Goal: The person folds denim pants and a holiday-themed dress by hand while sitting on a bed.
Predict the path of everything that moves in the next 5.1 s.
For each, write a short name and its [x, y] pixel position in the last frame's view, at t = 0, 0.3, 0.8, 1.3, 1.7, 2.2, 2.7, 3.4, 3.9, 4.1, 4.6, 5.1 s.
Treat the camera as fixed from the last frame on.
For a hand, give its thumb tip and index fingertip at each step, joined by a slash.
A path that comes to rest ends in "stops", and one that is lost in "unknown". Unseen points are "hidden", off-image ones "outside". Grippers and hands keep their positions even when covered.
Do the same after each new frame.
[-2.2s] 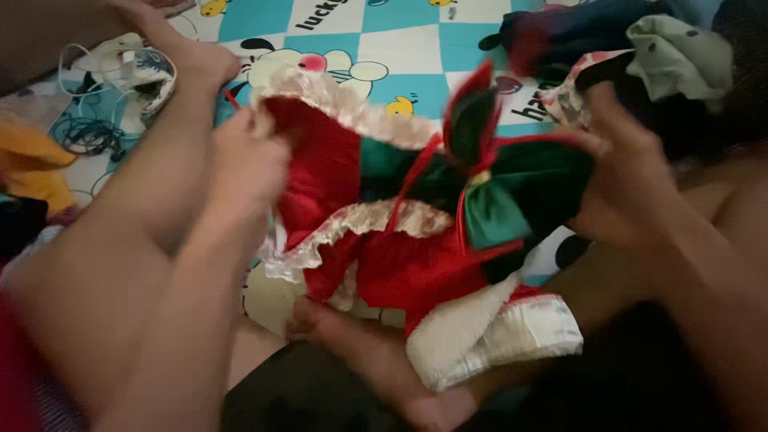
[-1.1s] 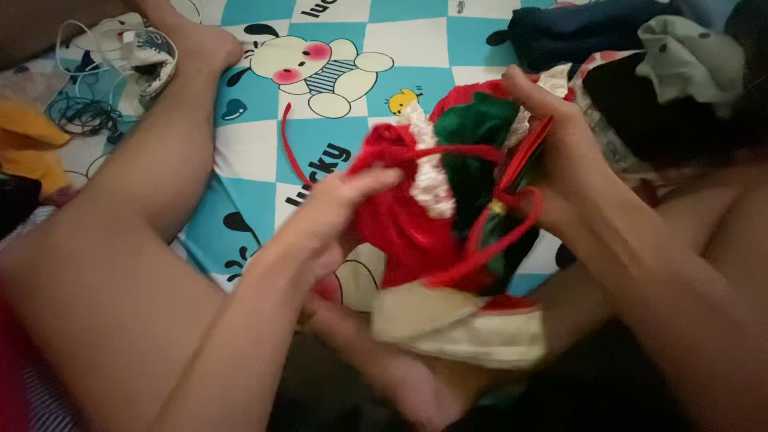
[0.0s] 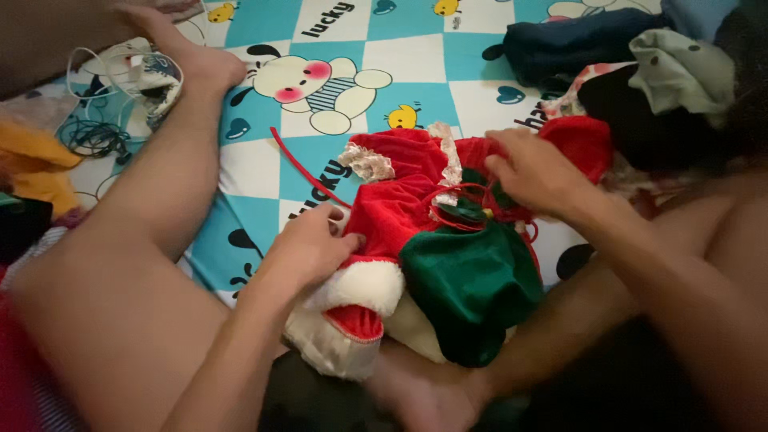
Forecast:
red and green Christmas dress: [432, 234] [423, 242] [415, 219] [442, 238] [431, 231] [403, 210] [437, 207] [424, 227] [416, 223] [416, 176] [410, 163] [412, 149]
left hand: [364, 240]/[345, 220] [356, 234]/[355, 245] [303, 168]/[312, 177] [373, 239]/[385, 237] [440, 173]/[415, 173] [338, 155]/[350, 156] [325, 121]/[325, 119] [393, 113]/[358, 143] [397, 146]/[392, 151] [349, 91]/[346, 72] [317, 187]/[301, 199] [265, 192]/[283, 201]
right hand: [491, 159]/[483, 138] [493, 193]/[504, 183] [533, 159]/[546, 183] [551, 100]/[557, 126] [475, 120]/[489, 107] [473, 159]/[471, 182] [471, 158]/[479, 166] [458, 132]/[450, 155] [452, 115]/[447, 136] [476, 36]/[469, 53] [506, 163]/[533, 158] [570, 153]/[562, 155]

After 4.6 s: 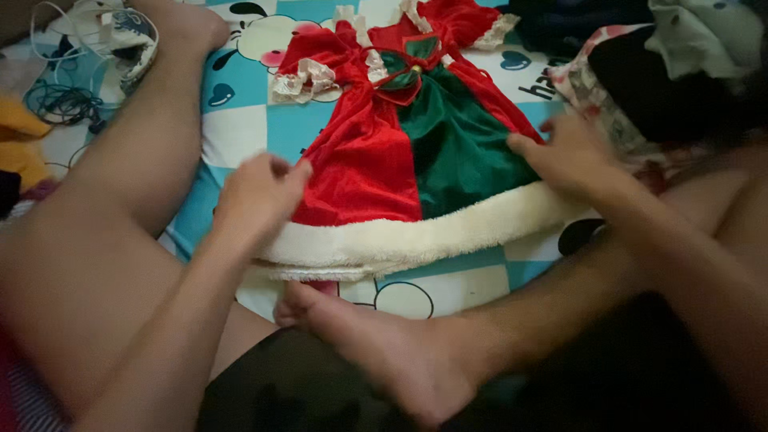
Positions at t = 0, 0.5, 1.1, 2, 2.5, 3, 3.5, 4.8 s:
red and green Christmas dress: [408, 138] [411, 121] [412, 129] [404, 143] [399, 142] [412, 179] [419, 179] [401, 190]
left hand: [308, 162]/[291, 176] [251, 166]/[271, 177] [224, 186]/[225, 196] [296, 68]/[288, 70] [334, 233]/[364, 192] [358, 221]/[356, 235] [355, 221]/[320, 196] [426, 256]/[417, 205]
right hand: [510, 139]/[538, 134] [580, 128]/[570, 131] [586, 143]/[597, 148] [503, 76]/[497, 46] [473, 207]/[449, 187] [485, 203]/[488, 226] [496, 198]/[523, 170] [387, 179]/[397, 166]

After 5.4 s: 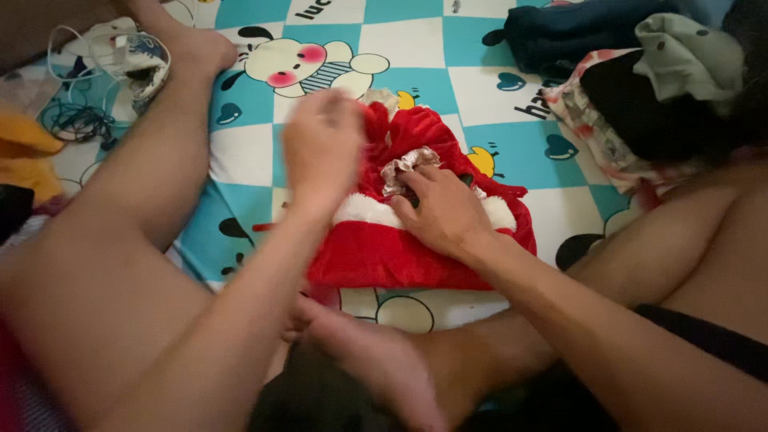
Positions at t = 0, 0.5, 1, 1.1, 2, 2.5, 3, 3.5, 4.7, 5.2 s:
red and green Christmas dress: [414, 204] [411, 206] [408, 206] [405, 206] [401, 183] [407, 181] [407, 183] [415, 195] outside outside
left hand: [347, 104]/[350, 98] [438, 186]/[427, 175] [438, 193]/[432, 177] [448, 189]/[438, 185] [434, 226]/[404, 164] [414, 185]/[400, 163] [407, 164]/[386, 152] [408, 233]/[363, 235] [477, 68]/[441, 58] outside/[518, 12]
right hand: [393, 196]/[397, 183] [436, 243]/[455, 217] [461, 272]/[432, 230] [460, 265]/[441, 232] [390, 124]/[403, 95] [415, 186]/[410, 147] [413, 167]/[417, 145] [416, 181]/[437, 161] outside/[471, 25] outside

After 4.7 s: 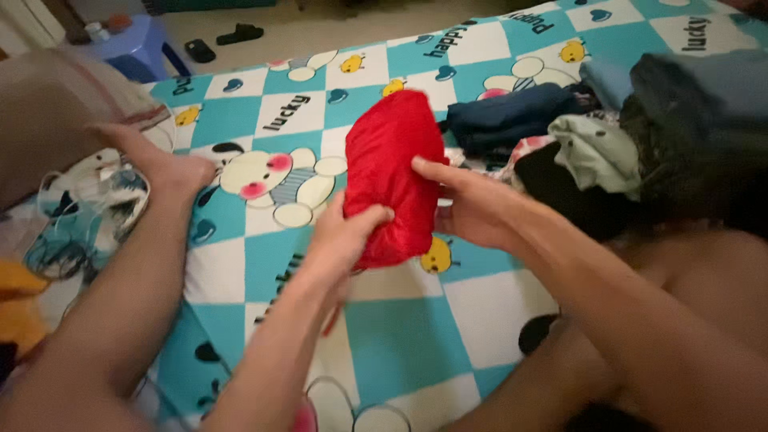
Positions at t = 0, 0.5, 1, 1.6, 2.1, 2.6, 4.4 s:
red and green Christmas dress: [394, 178] [507, 50] [523, 121] stops
black floral garment: hidden hidden hidden outside outside outside [359, 270]
green multicolored print garment: hidden hidden hidden hidden outside outside [61, 334]
small pink garment: hidden hidden hidden hidden outside outside [142, 233]
left hand: [404, 213]/[378, 196] [457, 95]/[451, 126] [504, 130]/[506, 141] [255, 248]/[260, 255] outside outside [103, 287]/[64, 250]
right hand: [403, 152]/[398, 170] [480, 81]/[496, 81] [495, 109]/[502, 114] [263, 228]/[273, 223] outside outside [539, 272]/[544, 254]

